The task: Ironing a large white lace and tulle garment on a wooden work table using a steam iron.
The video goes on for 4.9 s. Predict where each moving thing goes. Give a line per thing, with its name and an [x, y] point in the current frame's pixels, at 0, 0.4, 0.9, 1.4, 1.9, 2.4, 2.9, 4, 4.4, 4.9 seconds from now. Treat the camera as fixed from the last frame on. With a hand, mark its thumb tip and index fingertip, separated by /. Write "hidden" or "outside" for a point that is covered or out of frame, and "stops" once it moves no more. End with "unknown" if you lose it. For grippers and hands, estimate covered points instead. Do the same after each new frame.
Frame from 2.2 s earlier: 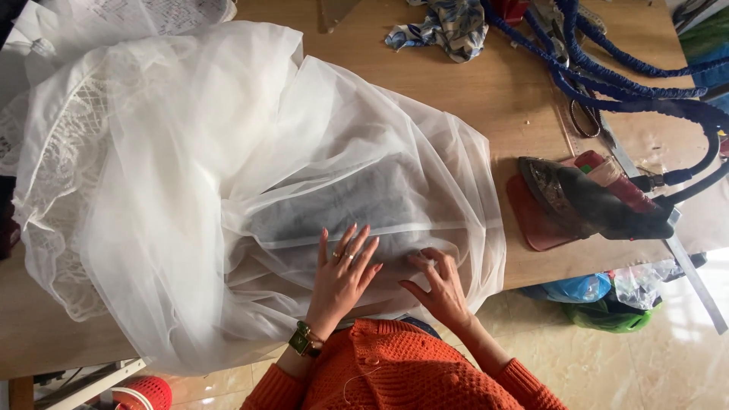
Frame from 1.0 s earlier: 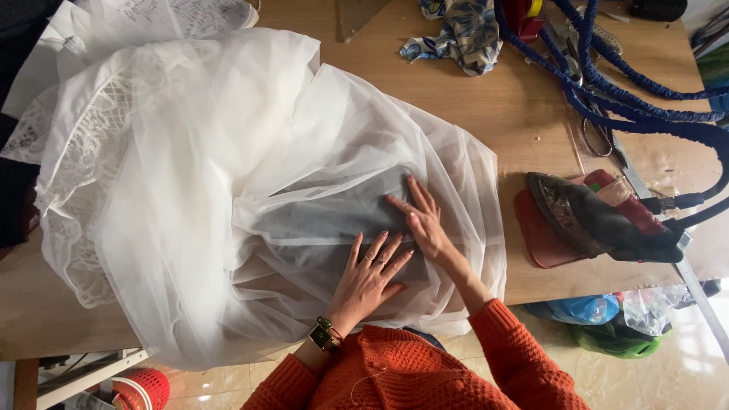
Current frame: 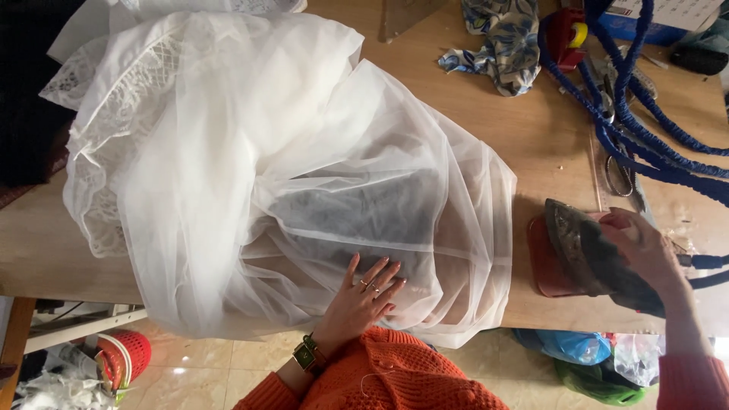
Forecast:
black steam iron: [606, 260] [479, 262] [365, 203] [399, 227] [365, 218] [410, 256] [379, 209] [382, 234] [393, 232] [420, 243]
left hand: [394, 306]/[405, 278] [348, 263]/[333, 230] [375, 287]/[372, 256] [347, 278]/[348, 255] [303, 251]/[284, 225] [303, 249]/[281, 224] [304, 251]/[280, 225] [287, 253]/[265, 229] [291, 255]/[267, 231] [330, 258]/[311, 230]
right hand: [605, 228]/[604, 220] [468, 247]/[471, 230] [336, 189]/[361, 170] [375, 224]/[398, 202] [337, 214]/[365, 196] [388, 257]/[413, 238] [343, 201]/[370, 181] [346, 239]/[367, 208] [361, 229]/[383, 204] [392, 243]/[408, 217]

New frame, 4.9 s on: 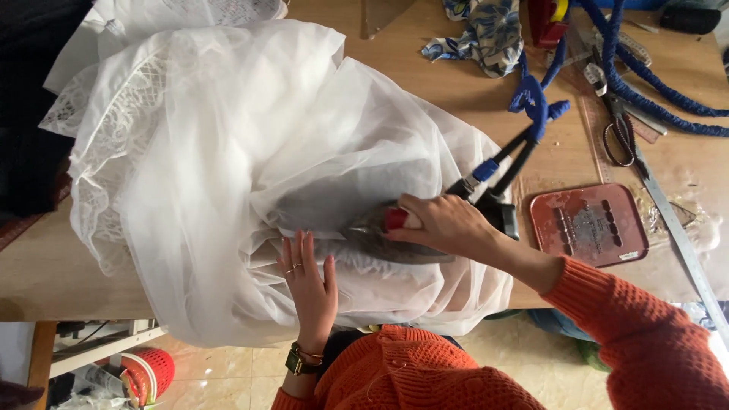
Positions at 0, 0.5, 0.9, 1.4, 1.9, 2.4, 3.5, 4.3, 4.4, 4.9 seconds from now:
black steam iron: [419, 233] [553, 260] [603, 233] stops
white lace and tulle garment: [271, 182] [267, 185] [269, 185] [258, 180] [193, 188] [213, 192] [206, 186] stops
left hand: [332, 257]/[311, 232] [367, 250]/[347, 221] [364, 248]/[346, 218] [280, 199]/[264, 170] [201, 201]/[174, 176] [271, 200]/[241, 169] [322, 223]/[308, 194] [321, 232]/[312, 209] [312, 232]/[298, 207] [324, 241]/[301, 207]
right hand: [390, 236]/[404, 210] [548, 234]/[540, 233] [617, 189]/[612, 199] [494, 207]/[510, 179] [437, 195]/[438, 186] [466, 139]/[474, 141] [450, 224]/[455, 235] [420, 220]/[425, 195] [402, 226]/[402, 199] [477, 226]/[486, 192]

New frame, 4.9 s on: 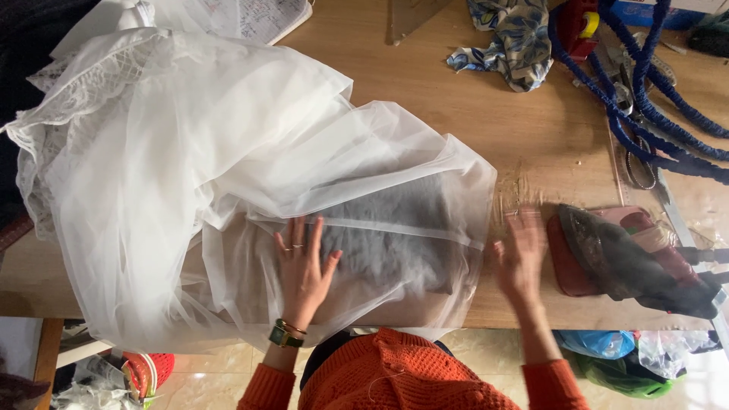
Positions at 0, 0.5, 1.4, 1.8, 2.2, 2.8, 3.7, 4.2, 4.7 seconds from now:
black steam iron: [627, 260] [634, 259] [376, 224] [442, 242] [373, 226] [488, 258] [538, 310] [532, 328] [517, 290]
left hand: [343, 252]/[322, 217] [351, 249]/[335, 219] [294, 229]/[297, 214] [289, 228]/[295, 211] [279, 226]/[289, 206] [279, 220]/[289, 205] [281, 207]/[273, 202] [410, 178]/[406, 161] [373, 229]/[374, 213]
right hand: [499, 245]/[511, 212] [621, 245]/[626, 236] [344, 229]/[359, 197] [418, 244]/[434, 222] [339, 226]/[358, 195] [472, 251]/[487, 231] [529, 306]/[537, 286] [520, 325]/[528, 306] [500, 288]/[510, 261]

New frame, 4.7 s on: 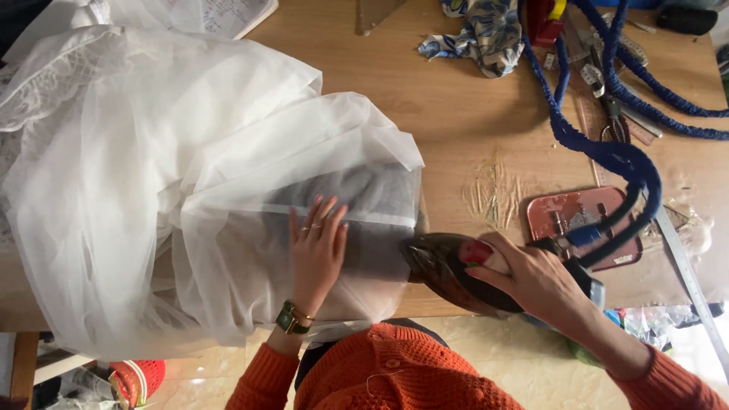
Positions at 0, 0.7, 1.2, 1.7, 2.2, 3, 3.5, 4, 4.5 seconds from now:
black steam iron: [487, 276] [378, 196] [380, 196] [377, 191] [405, 210] [374, 221] [467, 247] [589, 245] [599, 239]
white lace and tulle garment: [194, 189] [188, 195] [191, 206] [189, 198] [194, 196] [196, 196] [194, 193] [201, 196] [207, 201]
left hand: [343, 223]/[344, 207] [295, 209]/[290, 193] [266, 175]/[279, 165] [401, 290]/[399, 258] [394, 308]/[403, 287] [262, 226]/[262, 204] [265, 224]/[262, 202] [411, 284]/[391, 240] [394, 306]/[402, 288]
right hand: [470, 275]/[480, 248] [347, 182]/[367, 157] [346, 180]/[369, 156] [345, 173]/[368, 152] [378, 202]/[394, 182] [342, 224]/[360, 192] [451, 242]/[466, 222] [576, 219]/[587, 215] [587, 213]/[613, 180]

